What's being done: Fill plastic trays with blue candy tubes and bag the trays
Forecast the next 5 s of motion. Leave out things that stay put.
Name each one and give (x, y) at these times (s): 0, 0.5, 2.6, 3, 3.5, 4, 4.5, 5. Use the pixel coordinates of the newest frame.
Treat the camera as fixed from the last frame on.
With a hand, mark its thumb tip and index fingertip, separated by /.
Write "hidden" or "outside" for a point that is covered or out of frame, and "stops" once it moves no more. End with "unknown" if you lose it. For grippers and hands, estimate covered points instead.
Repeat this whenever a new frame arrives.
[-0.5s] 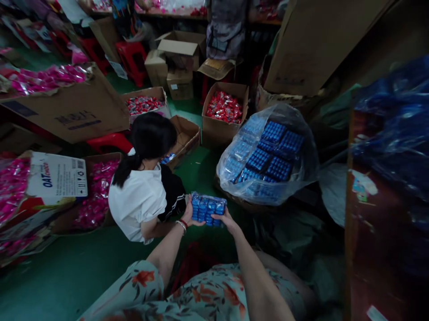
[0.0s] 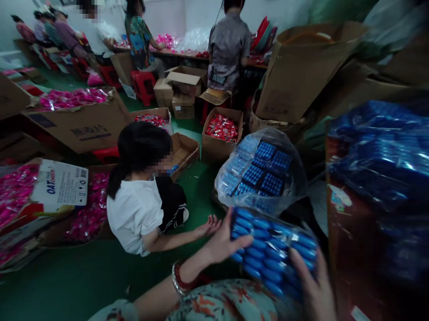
bagged tray of blue candy tubes: (269, 263) outside hidden outside outside outside outside outside
bagged tray of blue candy tubes: (273, 250) outside outside hidden hidden hidden hidden hidden
left hand: (238, 232)/(231, 217) outside/(341, 308) unknown
right hand: (295, 253)/(310, 241) outside unknown

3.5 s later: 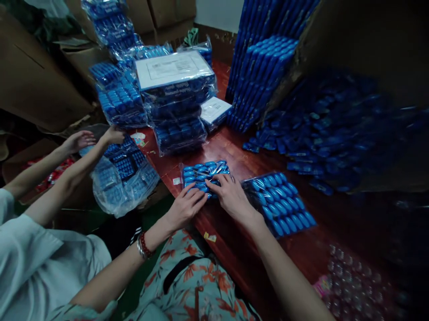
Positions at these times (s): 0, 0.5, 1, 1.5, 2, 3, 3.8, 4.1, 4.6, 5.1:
bagged tray of blue candy tubes: (206, 178) (209, 176) (210, 176) (213, 194) (215, 192) (210, 188) (204, 190) (204, 188) (210, 206) (210, 204)
left hand: (200, 204)/(212, 197) (196, 196)/(194, 177) (194, 178)/(191, 162) (200, 202)/(193, 181) (212, 207)/(215, 193) (199, 188)/(195, 171) (170, 178)/(177, 171) (188, 171)/(185, 161) (201, 192)/(191, 174) (207, 203)/(195, 181)
right hand: (216, 189)/(204, 181) (204, 193)/(203, 176) (213, 184)/(235, 168) (236, 214)/(248, 201) (225, 206)/(230, 204) (230, 192)/(233, 193) (197, 154)/(204, 139) (229, 169)/(225, 164) (225, 215)/(223, 208) (227, 209)/(227, 213)

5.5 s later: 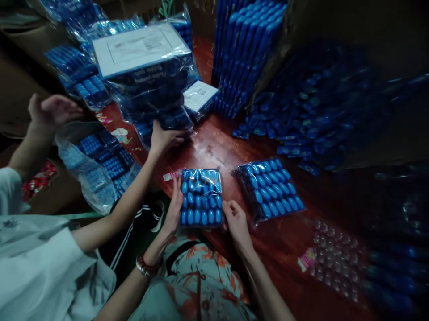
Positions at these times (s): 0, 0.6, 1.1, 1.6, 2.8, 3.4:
bagged tray of blue candy tubes: (201, 198) (205, 199) (204, 198) (209, 195) (202, 191) (208, 191)
left hand: (189, 192)/(178, 174) (197, 187)/(186, 170) (194, 191)/(187, 176) (205, 188)/(200, 171) (201, 208)/(184, 187) (211, 221)/(186, 184)
right hand: (223, 199)/(225, 210) (222, 201)/(225, 210) (221, 203)/(221, 198) (231, 230)/(225, 218) (208, 182)/(204, 174) (210, 187)/(202, 176)

